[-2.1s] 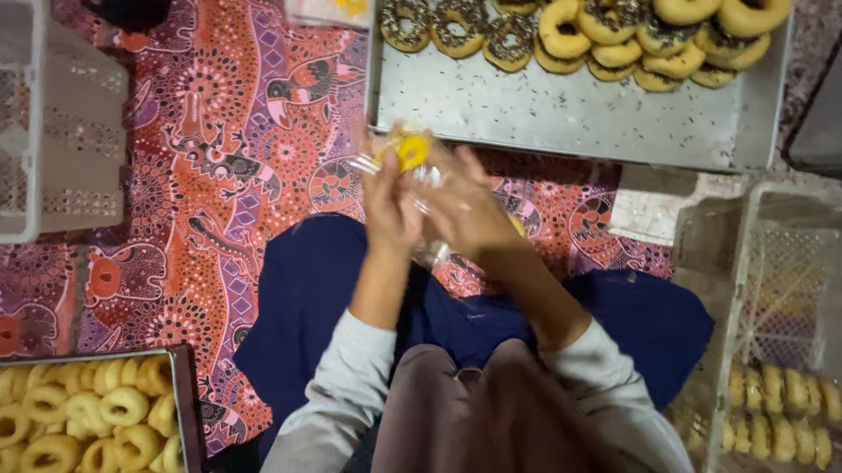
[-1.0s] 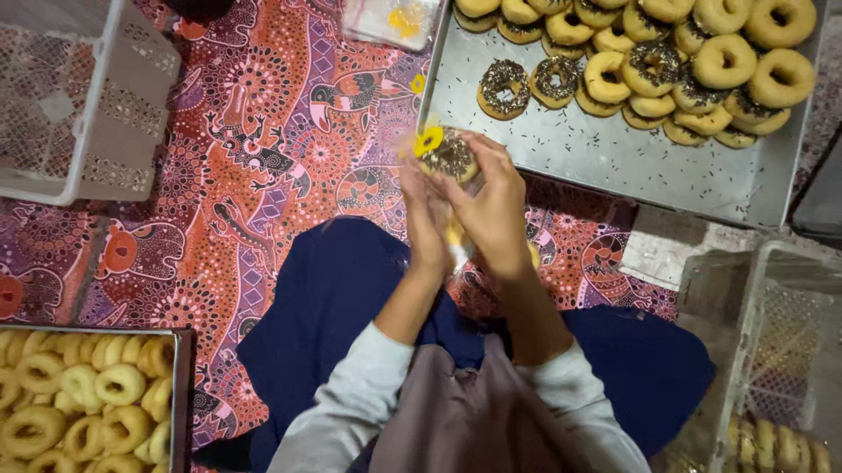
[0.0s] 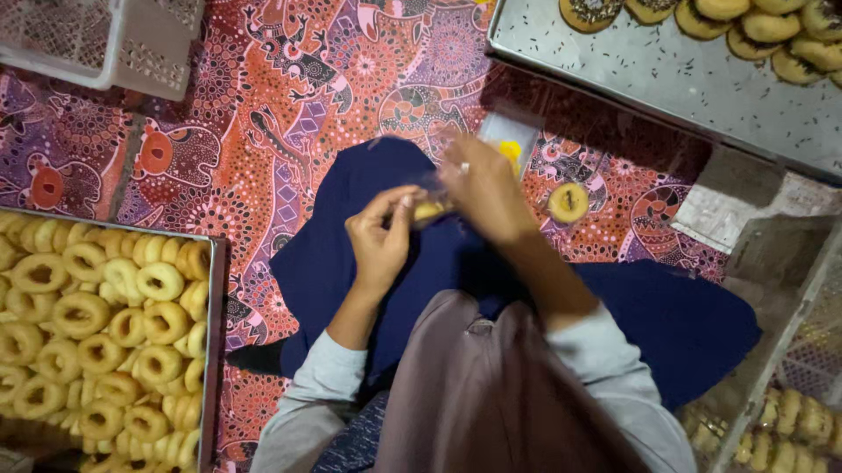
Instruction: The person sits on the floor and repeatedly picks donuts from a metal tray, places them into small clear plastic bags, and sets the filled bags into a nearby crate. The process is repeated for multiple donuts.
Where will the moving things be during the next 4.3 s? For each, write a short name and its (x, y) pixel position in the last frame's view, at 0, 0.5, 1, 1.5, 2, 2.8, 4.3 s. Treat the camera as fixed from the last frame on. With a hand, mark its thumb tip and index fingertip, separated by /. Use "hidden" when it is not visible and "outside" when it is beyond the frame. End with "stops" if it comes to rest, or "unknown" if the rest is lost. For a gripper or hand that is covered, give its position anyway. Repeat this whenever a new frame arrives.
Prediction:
chocolate sprinkle donut: (429, 208) (417, 224) (432, 205) (569, 197) (585, 208) stops
clear bag with yellow logo: (429, 201) (415, 215) (431, 203) (567, 198) (585, 208) stops
chocolate sprinkle donut: (589, 11) (589, 11) (589, 11) (589, 11) (589, 11) (589, 11) (519, 136)
clear bag with yellow logo: hidden hidden hidden hidden (512, 161) (549, 136) (499, 104)
left hand: (402, 200)/(409, 189) (385, 195)/(395, 189) (410, 212)/(407, 220) (506, 140)/(506, 133) (520, 149)/(523, 143) (525, 143)/(528, 129) (520, 184)/(484, 110)
right hand: (451, 172)/(445, 143) (436, 206)/(421, 192) (458, 208)/(465, 209) (598, 169)/(606, 165) (549, 142)/(555, 151) (549, 156)/(557, 128) (504, 140)/(517, 86)

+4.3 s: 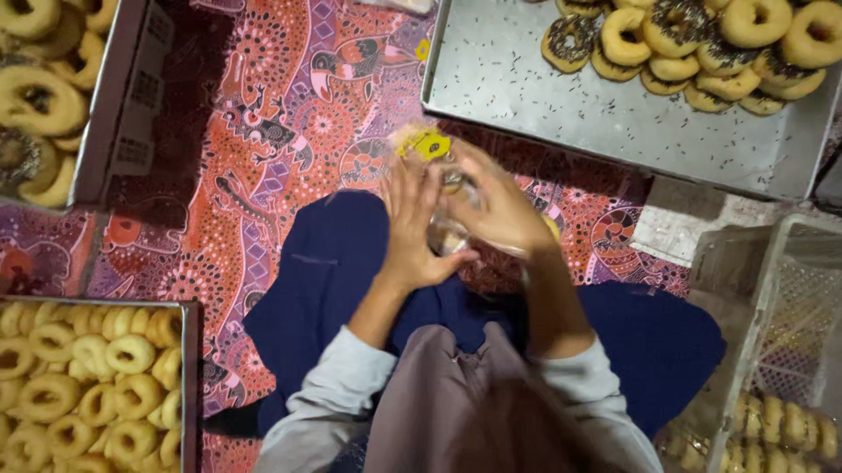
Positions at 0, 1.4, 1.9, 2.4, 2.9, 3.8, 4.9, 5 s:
chocolate sprinkle donut: (550, 229) (550, 229) (550, 229) (548, 243) (532, 234) (547, 224) (821, 377) (759, 382)
clear bag with yellow logo: (550, 229) (550, 229) (550, 229) (548, 243) (532, 234) (547, 224) (821, 377) (759, 382)
chocolate sprinkle donut: (457, 187) (376, 291) (365, 261) (549, 233) (519, 226) (511, 219) (785, 365) (746, 373)
clear bag with yellow logo: (432, 160) (373, 279) (365, 261) (550, 233) (523, 223) (514, 219) (793, 365) (752, 373)
bagged donut: (528, 247) (528, 247) (528, 247) (544, 248) (539, 242) (570, 222) outside (768, 391)
left hand: (460, 235)/(415, 170) (311, 270)/(324, 255) (339, 270)/(340, 282) (538, 222)/(522, 216) (525, 223)/(523, 216) (508, 209)/(511, 198) (500, 208)/(495, 198) (461, 178)/(456, 174)
right hand: (444, 191)/(449, 139) (388, 275)/(378, 258) (392, 252)/(401, 257) (558, 237)/(565, 229) (567, 224)/(557, 227) (568, 237)/(571, 223) (776, 368)/(841, 383) (742, 370)/(794, 376)

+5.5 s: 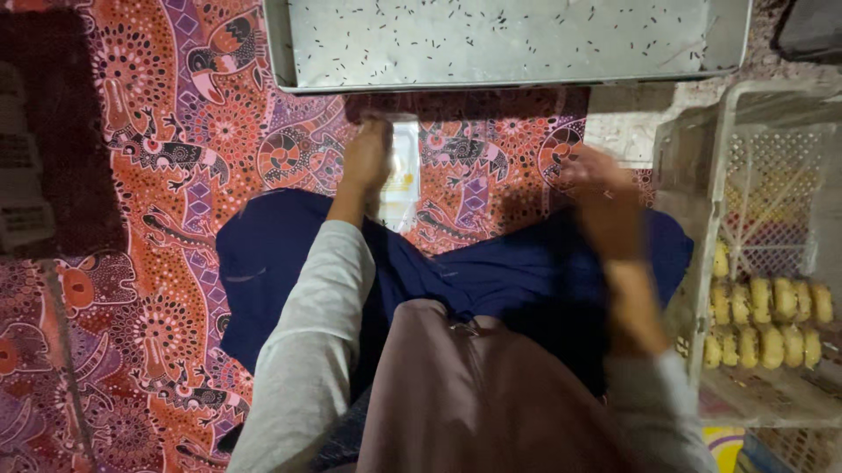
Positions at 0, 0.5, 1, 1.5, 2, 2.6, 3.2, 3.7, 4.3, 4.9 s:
chocolate sprinkle donut: hidden hidden outside outside (360, 73) (317, 148) (267, 336) (258, 317) (286, 292) (448, 183)
clear bag with yellow logo: (399, 164) (378, 155) (378, 109) (362, 56) (359, 54) (319, 129) (283, 307) (280, 285) (291, 279) (449, 182)
left hand: (382, 146)/(385, 139) (371, 147)/(346, 119) (356, 114)/(328, 80) (339, 34)/(338, 29) (335, 38)/(311, 23) (394, 209)/(340, 165) (260, 290)/(269, 278) (252, 298)/(255, 284) (256, 295)/(264, 290) (399, 177)/(388, 169)
right hand: (587, 179)/(592, 156) (400, 149)/(396, 137) (395, 162)/(383, 131) outside (387, 115)/(400, 43) (377, 161)/(351, 103) (283, 326)/(274, 318) (308, 235)/(293, 216) (312, 261)/(306, 264) (444, 179)/(453, 162)

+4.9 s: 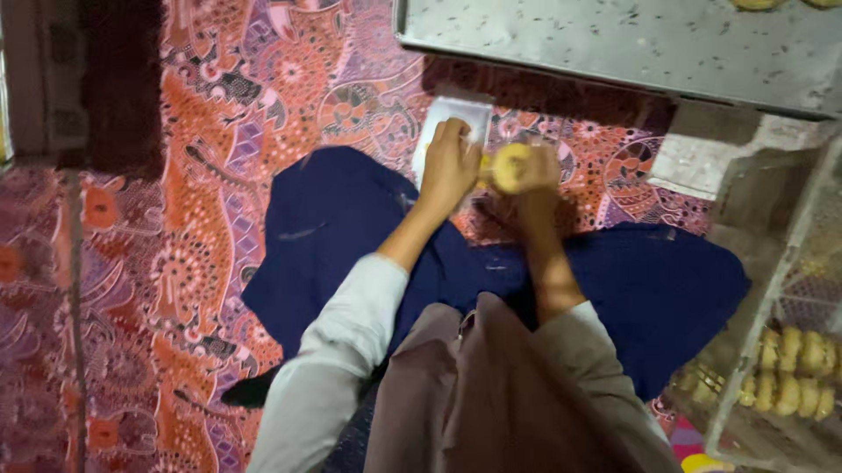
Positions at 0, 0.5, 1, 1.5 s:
chocolate sprinkle donut: (513, 168) (539, 202) stops
clear bag with yellow logo: (513, 168) (539, 202) stops
clear bag with yellow logo: (457, 131) (504, 139) (524, 92) outside
left hand: (474, 149)/(464, 139) (495, 131)/(496, 125) (520, 131)/(521, 129) (526, 86)/(535, 30)
right hand: (509, 164)/(524, 148) (526, 134)/(527, 120) (542, 126)/(544, 91) (528, 82)/(529, 32)

